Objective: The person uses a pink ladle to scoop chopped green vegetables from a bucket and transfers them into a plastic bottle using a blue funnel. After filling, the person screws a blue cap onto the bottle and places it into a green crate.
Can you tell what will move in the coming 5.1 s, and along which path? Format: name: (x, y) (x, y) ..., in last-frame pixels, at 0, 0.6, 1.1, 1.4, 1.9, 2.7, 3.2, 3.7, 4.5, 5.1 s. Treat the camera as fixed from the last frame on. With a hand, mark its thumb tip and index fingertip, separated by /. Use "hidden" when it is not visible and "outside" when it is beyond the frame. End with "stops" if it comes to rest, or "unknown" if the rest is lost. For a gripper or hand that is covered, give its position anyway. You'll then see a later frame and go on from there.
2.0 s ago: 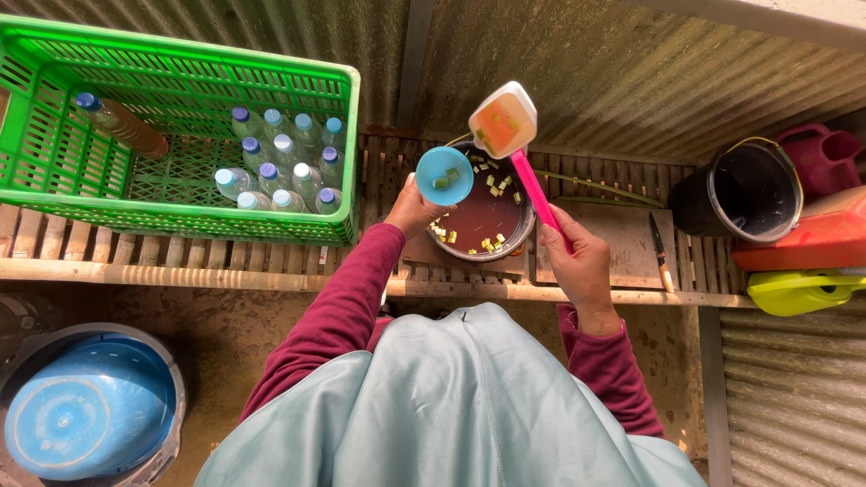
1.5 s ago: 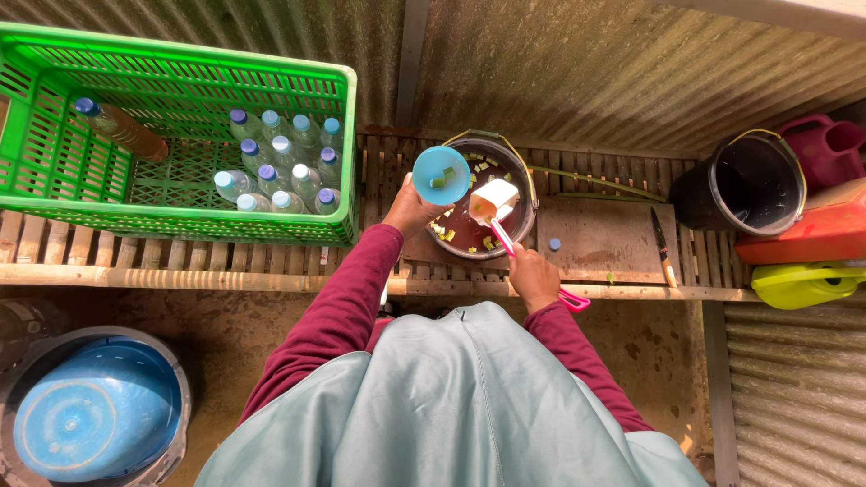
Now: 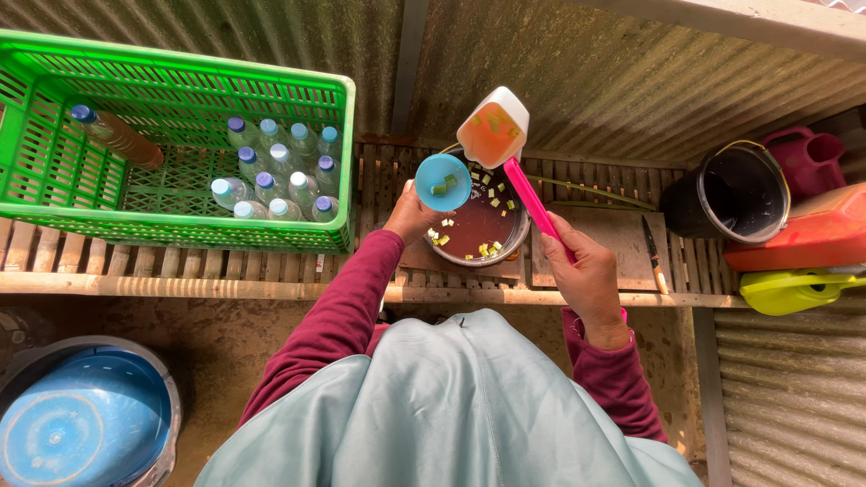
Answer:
pink-handled ladle with white scoop: (505, 154) (492, 153) (493, 152) (493, 152) (491, 156) (486, 157) (487, 157) (512, 157) (485, 222) (499, 192)
right hand: (544, 237)/(549, 210) (534, 238)/(537, 211) (533, 236)/(536, 209) (532, 236)/(537, 210) (530, 238)/(535, 211) (525, 240)/(530, 214) (526, 239)/(531, 212) (537, 228)/(544, 204) (500, 261)/(503, 250) (529, 246)/(530, 228)

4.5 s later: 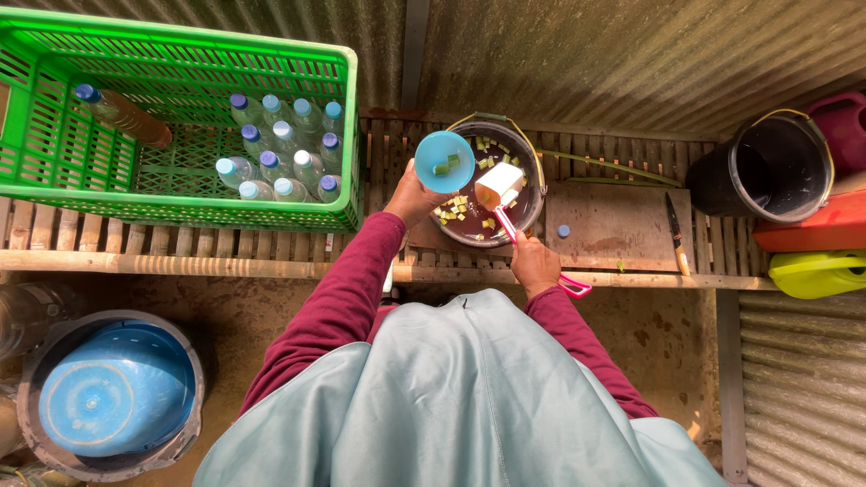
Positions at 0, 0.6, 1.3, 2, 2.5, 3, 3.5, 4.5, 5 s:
pink-handled ladle with white scoop: (499, 203) (513, 172) (495, 136) (490, 137) (492, 137) (491, 137) (504, 134) (495, 199) (516, 170)
right hand: (514, 244)/(518, 233) (544, 229)/(545, 210) (537, 221)/(542, 193) (534, 222)/(537, 195) (534, 222)/(539, 195) (534, 223)/(537, 195) (544, 219)/(548, 191) (507, 233)/(517, 234) (540, 220)/(545, 213)

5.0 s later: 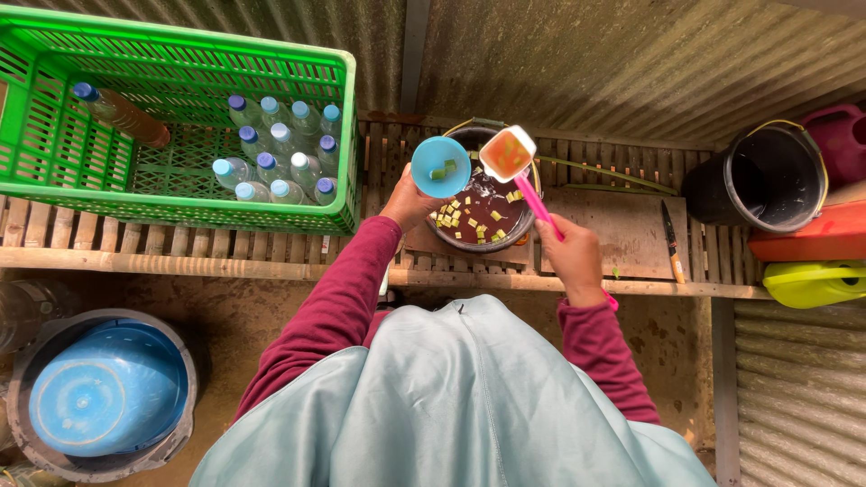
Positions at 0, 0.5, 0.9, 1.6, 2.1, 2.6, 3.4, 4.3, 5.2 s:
pink-handled ladle with white scoop: (517, 173) (508, 139) (493, 140) (494, 138) (495, 136) (498, 135) (511, 171) (483, 205) (508, 140)
right hand: (541, 224)/(545, 217) (547, 216)/(552, 197) (531, 219)/(537, 203) (529, 216)/(536, 202) (532, 215)/(538, 198) (533, 213)/(539, 198) (540, 217)/(536, 210) (496, 239)/(503, 238) (545, 222)/(549, 201)

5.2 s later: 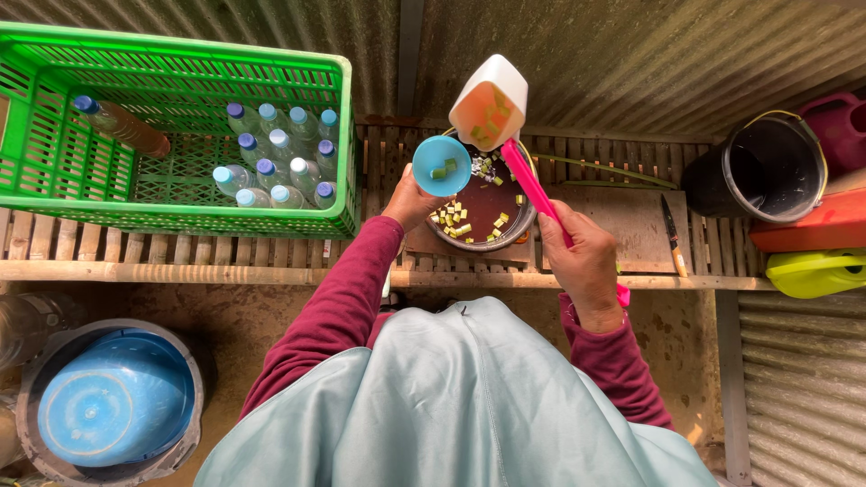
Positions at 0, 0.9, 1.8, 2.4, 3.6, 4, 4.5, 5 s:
pink-handled ladle with white scoop: (503, 137) (483, 143) (485, 140) (488, 140) (495, 204) (518, 170) (497, 145) (490, 143)
right hand: (542, 217)/(545, 197) (523, 220)/(527, 203) (526, 217)/(531, 203) (529, 217)/(534, 201) (511, 236)/(516, 239) (548, 228)/(547, 214) (538, 222)/(541, 205) (530, 220)/(533, 203)

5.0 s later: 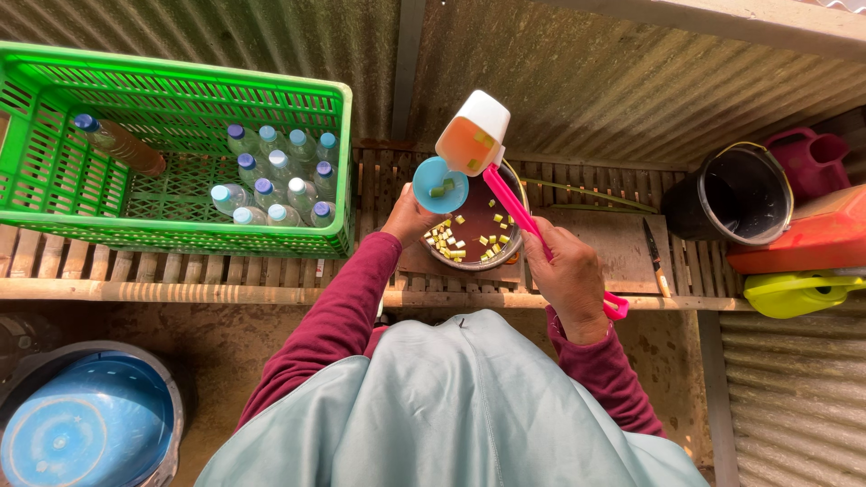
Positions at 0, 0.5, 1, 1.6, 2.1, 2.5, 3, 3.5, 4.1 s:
pink-handled ladle with white scoop: (486, 161) (490, 158) (496, 154) (493, 206) (484, 227) (499, 207) (504, 164) (487, 166) (488, 164)
right hand: (524, 232)/(527, 217) (527, 229)/(533, 215) (531, 228)/(538, 214) (517, 239)/(517, 242) (497, 262)/(505, 260) (524, 247)/(524, 243) (540, 237)/(543, 217) (524, 236)/(528, 220) (524, 238)/(528, 222)

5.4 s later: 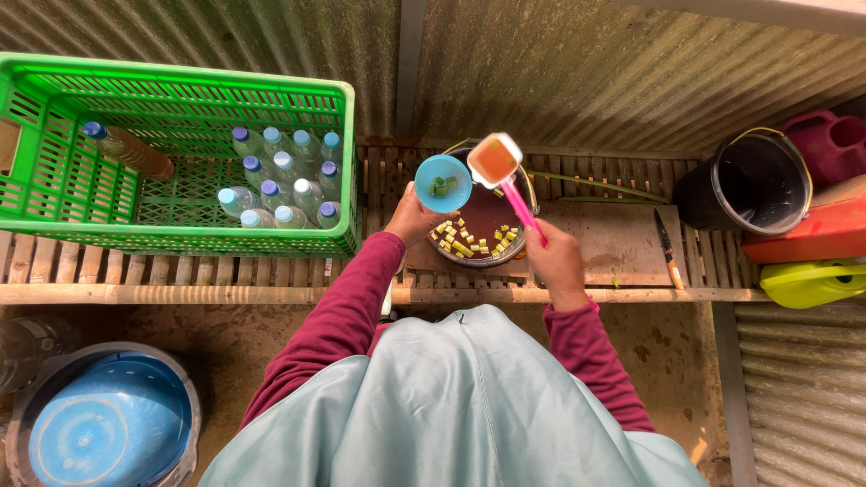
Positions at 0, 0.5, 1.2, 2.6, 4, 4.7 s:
pink-handled ladle with white scoop: (505, 181) (492, 223) (519, 178) (492, 157) (493, 154) (500, 195)
right hand: (531, 228)/(529, 221) (506, 258)/(514, 257) (553, 239)/(554, 225) (529, 228)/(534, 212) (530, 228)/(534, 212) (521, 231)/(523, 236)

